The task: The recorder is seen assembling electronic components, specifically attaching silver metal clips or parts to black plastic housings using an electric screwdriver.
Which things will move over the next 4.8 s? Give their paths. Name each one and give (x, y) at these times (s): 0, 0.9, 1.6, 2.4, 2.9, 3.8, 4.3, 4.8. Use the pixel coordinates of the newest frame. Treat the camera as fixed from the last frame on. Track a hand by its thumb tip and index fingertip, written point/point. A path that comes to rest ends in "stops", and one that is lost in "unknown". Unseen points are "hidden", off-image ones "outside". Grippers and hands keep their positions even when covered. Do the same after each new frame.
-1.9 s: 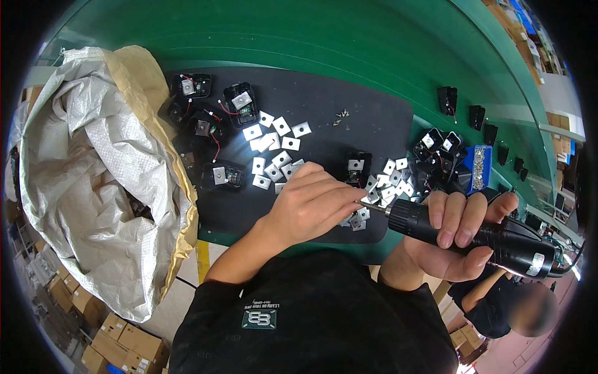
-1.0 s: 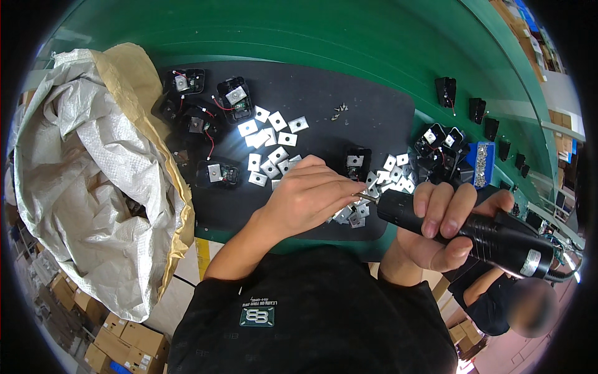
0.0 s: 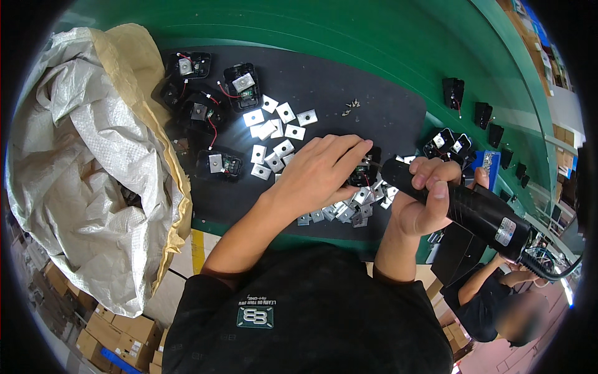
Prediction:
black electric screwdriver: (460, 206) (454, 216) (393, 268) (456, 249) (473, 237) (457, 237) (460, 235) (467, 245)
black plastic housing: (365, 167) (366, 165) (426, 191) hidden hidden hidden hidden hidden
black plastic housing: (453, 93) (453, 93) (453, 93) (453, 93) (453, 93) (453, 93) (425, 72) (426, 106)
square silver metal clip: hidden hidden hidden hidden (379, 187) (431, 66) (418, 67) (424, 101)
left hand: (352, 190)/(368, 144) (358, 184)/(371, 140) (407, 203)/(438, 176) (375, 203)/(398, 185) (372, 191)/(384, 181) (431, 73)/(428, 69) (418, 67)/(412, 56) (421, 99)/(421, 85)
right hand: (442, 185)/(485, 165) (404, 181)/(459, 172) (366, 299)/(391, 257) (424, 260)/(437, 220) (453, 239)/(463, 205) (433, 237)/(446, 210) (433, 237)/(444, 208) (446, 248)/(458, 212)

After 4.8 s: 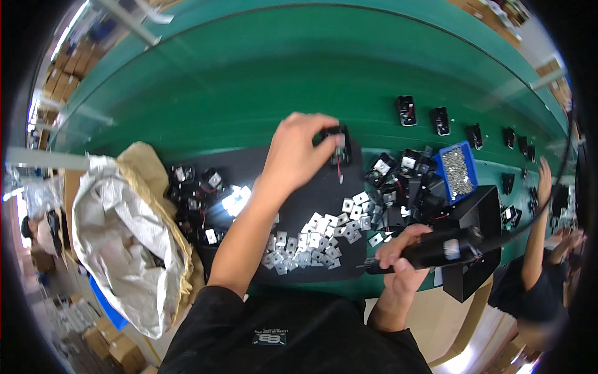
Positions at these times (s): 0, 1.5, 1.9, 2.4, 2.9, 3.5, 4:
black electric screwdriver: (430, 252) (331, 199) (321, 214) (319, 212) (315, 218) (334, 222) (332, 219)
black plastic housing: (337, 145) (283, 211) (284, 204) (284, 204) (284, 204) (295, 216) (293, 216)
square silver metal clip: (338, 140) (281, 209) hidden hidden hidden hidden hidden
left hand: (333, 141)/(331, 128) (285, 214)/(274, 198) (291, 221)/(288, 209) (290, 218)/(285, 209) (294, 222)/(287, 214) (302, 239)/(299, 191) (305, 234)/(299, 190)
right hand: (397, 263)/(410, 222) (326, 201)/(360, 134) (318, 227)/(355, 157) (311, 232)/(349, 154) (306, 241)/(344, 162) (309, 227)/(350, 182) (300, 218)/(335, 187)

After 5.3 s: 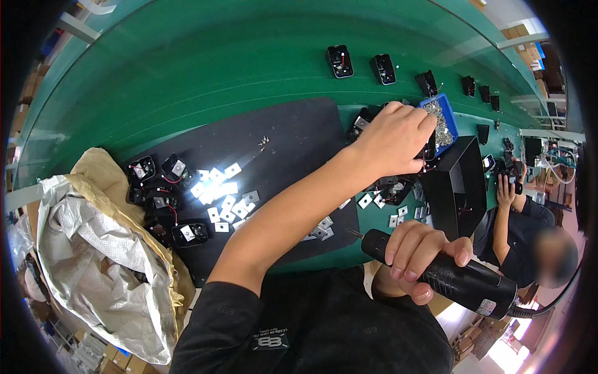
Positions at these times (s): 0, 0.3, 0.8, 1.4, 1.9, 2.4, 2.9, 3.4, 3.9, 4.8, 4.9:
black electric screwdriver: (439, 270) (440, 268) (424, 214) (384, 158) (358, 134) (408, 200) (415, 227) (411, 230) (426, 213) (418, 206) (418, 206)
black plastic housing: (426, 145) (420, 163) hidden hidden hidden hidden hidden hidden hidden hidden hidden
black plastic housing: (340, 62) (340, 62) (340, 62) (340, 62) (340, 62) (340, 62) (340, 62) (315, 56) (295, 158) stops
square silver metal clip: hidden hidden hidden (288, 188) (281, 184) (290, 73) (320, 59) (310, 56) (299, 155) stops
left hand: (417, 164)/(430, 125) (405, 163)/(410, 140) (315, 200)/(318, 184) (289, 192)/(284, 188) (286, 191)/(279, 183) (290, 83)/(280, 82) (317, 60)/(309, 57) (306, 58)/(301, 50) (294, 157)/(291, 143) (308, 204)/(303, 190) (309, 204)/(302, 191)
right hand: (418, 297)/(467, 257) (411, 286)/(459, 249) (388, 221)/(429, 171) (340, 151)/(383, 107) (322, 127)/(362, 83) (371, 206)/(412, 161) (365, 241)/(409, 199) (360, 243)/(402, 199) (391, 229)/(437, 175) (420, 235)/(451, 154) (418, 236)/(450, 153)

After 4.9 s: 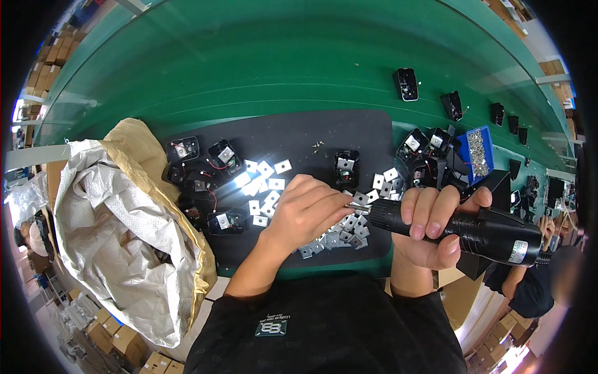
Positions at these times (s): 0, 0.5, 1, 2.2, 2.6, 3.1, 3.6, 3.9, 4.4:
black electric screwdriver: (458, 229) (453, 212) (434, 195) (458, 213) (472, 290) (470, 275) (452, 231) (441, 204) (399, 143)
black plastic housing: (347, 168) (347, 168) (346, 173) (344, 167) (448, 169) (437, 165) hidden hidden hidden
square silver metal clip: (346, 164) (346, 164) (348, 162) (345, 161) (452, 167) hidden hidden hidden hidden
left hand: (350, 212)/(347, 199) (345, 205)/(350, 156) (346, 194)/(350, 148) (345, 190)/(345, 144) (440, 191)/(457, 147) (428, 186)/(439, 144) (360, 208)/(362, 196) (341, 208)/(341, 200) (341, 208)/(334, 201)
right hand: (455, 255)/(489, 186) (436, 215)/(477, 165) (390, 179)/(442, 147) (418, 210)/(478, 173) (449, 304)/(500, 284) (451, 285)/(490, 256) (426, 220)/(461, 189) (409, 191)/(452, 162) (361, 129)/(397, 99)

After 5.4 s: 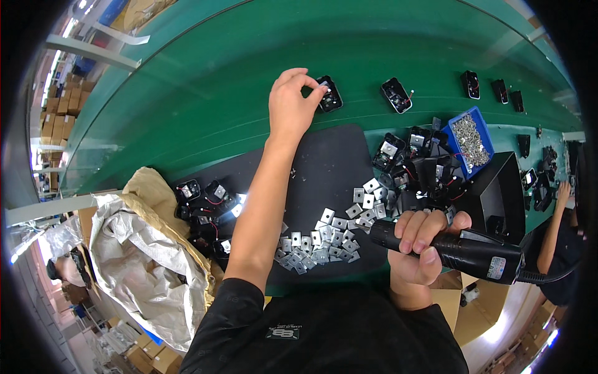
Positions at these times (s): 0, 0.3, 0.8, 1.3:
black electric screwdriver: (448, 250) (452, 247) (444, 243) (445, 232)
black plastic housing: (328, 93) (327, 91) (322, 164) (323, 181)
square silver metal clip: (323, 86) (325, 89) (325, 160) (322, 178)
left hand: (323, 89)/(314, 86) (323, 89)/(316, 79) (320, 158)/(316, 145) (328, 222)/(325, 202)
right hand: (427, 254)/(460, 213) (426, 250)/(458, 213) (420, 247)/(453, 211) (445, 240)/(475, 184)

